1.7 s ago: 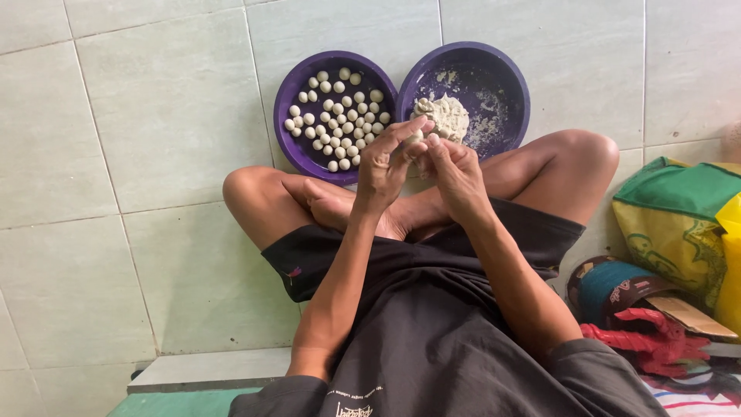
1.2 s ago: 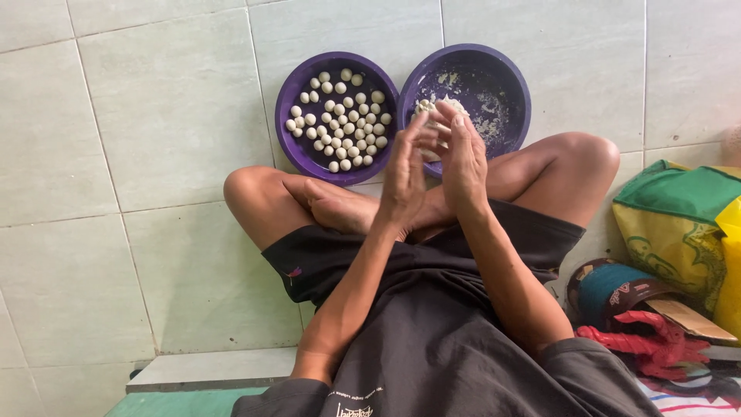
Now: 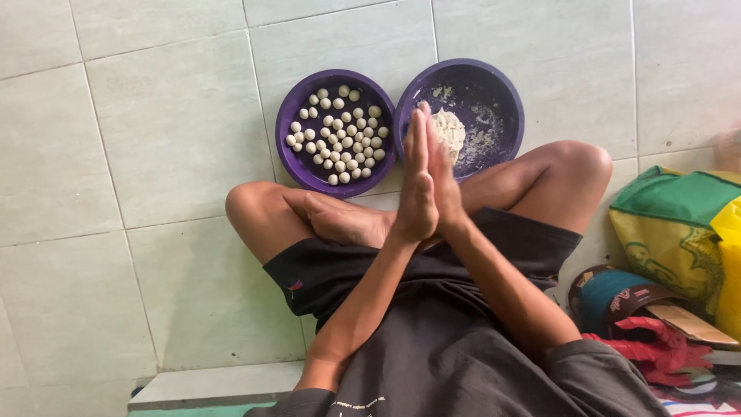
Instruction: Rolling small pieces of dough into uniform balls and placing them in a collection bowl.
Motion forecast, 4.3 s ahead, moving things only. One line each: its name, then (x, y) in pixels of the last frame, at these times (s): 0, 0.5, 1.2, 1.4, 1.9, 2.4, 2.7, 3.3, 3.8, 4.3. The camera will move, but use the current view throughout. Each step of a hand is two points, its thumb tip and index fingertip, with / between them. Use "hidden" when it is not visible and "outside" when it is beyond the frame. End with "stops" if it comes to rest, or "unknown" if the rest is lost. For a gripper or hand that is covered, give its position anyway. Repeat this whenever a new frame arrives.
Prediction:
left hand: (417, 178)/(417, 117) (385, 151)/(381, 89) (407, 178)/(406, 116) (395, 158)/(388, 103) (390, 168)/(391, 108) (389, 159)/(379, 100) (392, 159)/(392, 99) (407, 173)/(403, 122) (416, 173)/(411, 125) (397, 158)/(385, 109)
right hand: (445, 150)/(422, 118) (438, 146)/(411, 101) (457, 112)/(431, 77) (445, 152)/(408, 121) (448, 141)/(424, 109) (434, 154)/(412, 122) (424, 153)/(403, 121) (429, 148)/(409, 116) (420, 142)/(400, 114) (407, 159)/(388, 131)

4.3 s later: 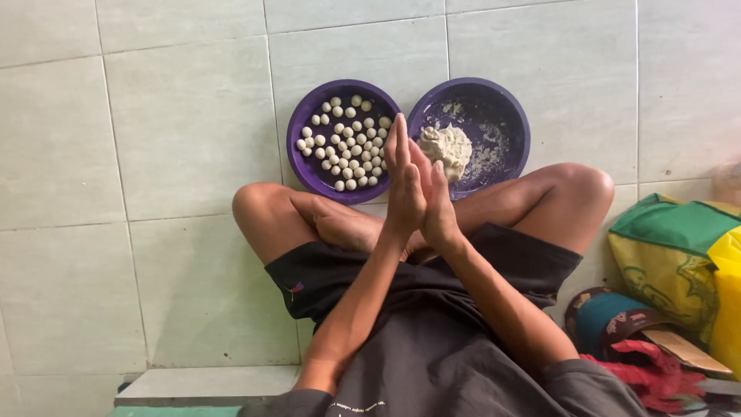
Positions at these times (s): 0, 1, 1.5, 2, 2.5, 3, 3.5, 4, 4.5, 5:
small white dough ball: hidden hidden (417, 172) (393, 170) hidden hidden hidden hidden hidden hidden
left hand: (411, 169)/(401, 121) (422, 179)/(414, 131) (373, 130)/(365, 101) (350, 160)/(354, 146) (297, 158)/(298, 147) (310, 152)/(314, 140) (420, 161)/(429, 153) (410, 170)/(419, 159) (411, 170)/(420, 160) (420, 171)/(423, 156)
right hand: (419, 170)/(401, 142) (443, 171)/(414, 146) (430, 153)/(410, 149) (394, 165)/(388, 159) (345, 181)/(341, 175) (367, 173)/(366, 166) (442, 170)/(458, 150) (454, 158)/(452, 147) (448, 156)/(445, 154) (448, 159)/(445, 149)

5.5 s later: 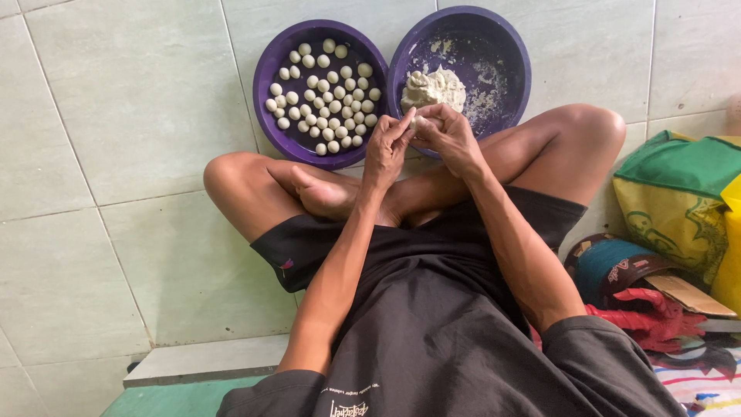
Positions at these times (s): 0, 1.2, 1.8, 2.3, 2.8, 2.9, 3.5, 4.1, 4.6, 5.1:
small white dough ball: (417, 122) hidden hidden hidden hidden hidden hidden hidden (424, 154) (428, 159)
left hand: (413, 130)/(414, 108) (386, 117)/(390, 100) (383, 122)/(386, 98) (388, 128)/(382, 96) (379, 122)/(380, 98) (378, 125)/(374, 93) (406, 130)/(410, 101) (405, 137)/(401, 95) (414, 150)/(406, 94) (404, 154)/(392, 70)
right hand: (421, 119)/(420, 112) (422, 110)/(415, 110) (421, 111)/(413, 110) (419, 112)/(411, 111) (420, 111)/(412, 110) (420, 111)/(412, 110) (422, 105)/(407, 91) (434, 126)/(407, 82) (480, 98)/(436, 37) (454, 129)/(419, 76)

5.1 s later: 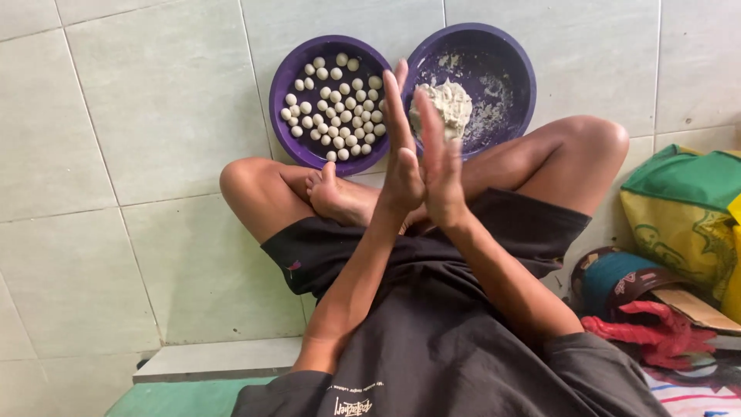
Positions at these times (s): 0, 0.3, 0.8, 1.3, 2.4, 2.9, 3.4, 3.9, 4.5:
small white dough ball: (432, 167) (434, 169) (437, 174) (434, 175) (413, 176) (411, 178) (409, 181) (415, 171) (423, 160)
left hand: (409, 161)/(399, 84) (409, 161)/(393, 80) (412, 177)/(400, 95) (403, 166)/(399, 93) (366, 129)/(368, 73) (359, 145)/(359, 77) (389, 162)/(388, 107) (420, 157)/(419, 102) (396, 135)/(395, 74)
right hand: (456, 139)/(425, 90) (490, 105)/(460, 49) (499, 105)/(470, 41) (487, 100)/(460, 45) (479, 139)/(431, 81) (426, 146)/(403, 108) (434, 128)/(408, 92) (447, 133)/(417, 102) (450, 117)/(412, 93)

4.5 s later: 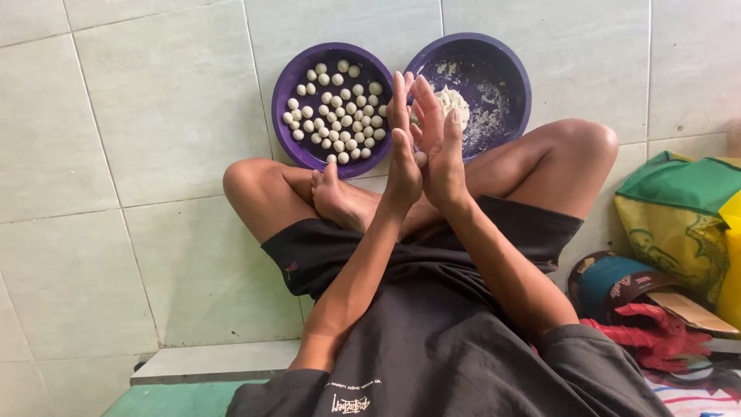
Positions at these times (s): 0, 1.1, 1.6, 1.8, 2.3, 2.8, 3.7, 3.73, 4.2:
small white dough ball: hidden hidden hidden hidden hidden (444, 116) (438, 117) (437, 117) (428, 123)
left hand: (395, 133)/(394, 76) (273, 96)/(284, 85) (404, 108)/(408, 96) (408, 125)/(409, 103) (405, 130)/(411, 103) (408, 131)/(411, 106) (411, 127)/(412, 105) (411, 127)/(412, 105) (432, 128)/(433, 112)
right hand: (446, 118)/(410, 95) (355, 118)/(347, 104) (470, 119)/(458, 102) (432, 128)/(433, 98) (438, 122)/(442, 128) (445, 116)/(443, 109) (437, 121)/(437, 109) (437, 120)/(439, 108) (430, 127)/(431, 119)

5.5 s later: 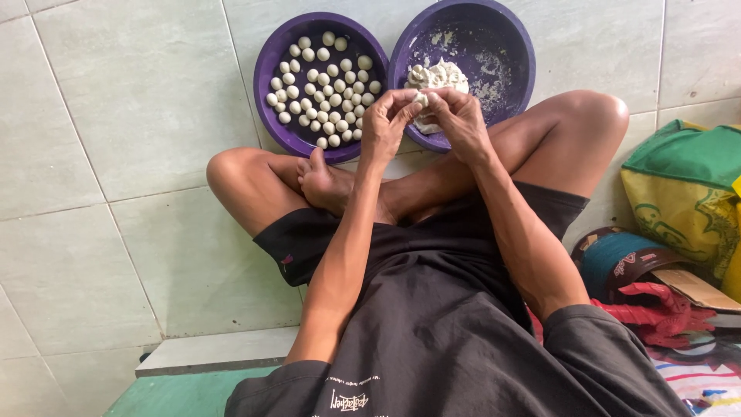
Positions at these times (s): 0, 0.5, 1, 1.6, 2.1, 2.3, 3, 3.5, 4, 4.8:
left hand: (422, 103)/(417, 88) (423, 107)/(421, 93) (420, 114)/(418, 94) (408, 100)/(412, 89) (425, 114)/(413, 97) (425, 109)/(411, 80) (407, 89)/(409, 55) (396, 117)/(389, 67) (402, 130)/(388, 56) (389, 139)/(374, 53)
right hand: (427, 93)/(420, 94) (428, 96)/(429, 93) (421, 104)/(415, 105) (421, 102)/(419, 95) (425, 102)/(417, 98) (427, 99)/(418, 96) (420, 108)/(396, 82) (446, 104)/(416, 57) (443, 131)/(425, 89) (427, 115)/(396, 59)

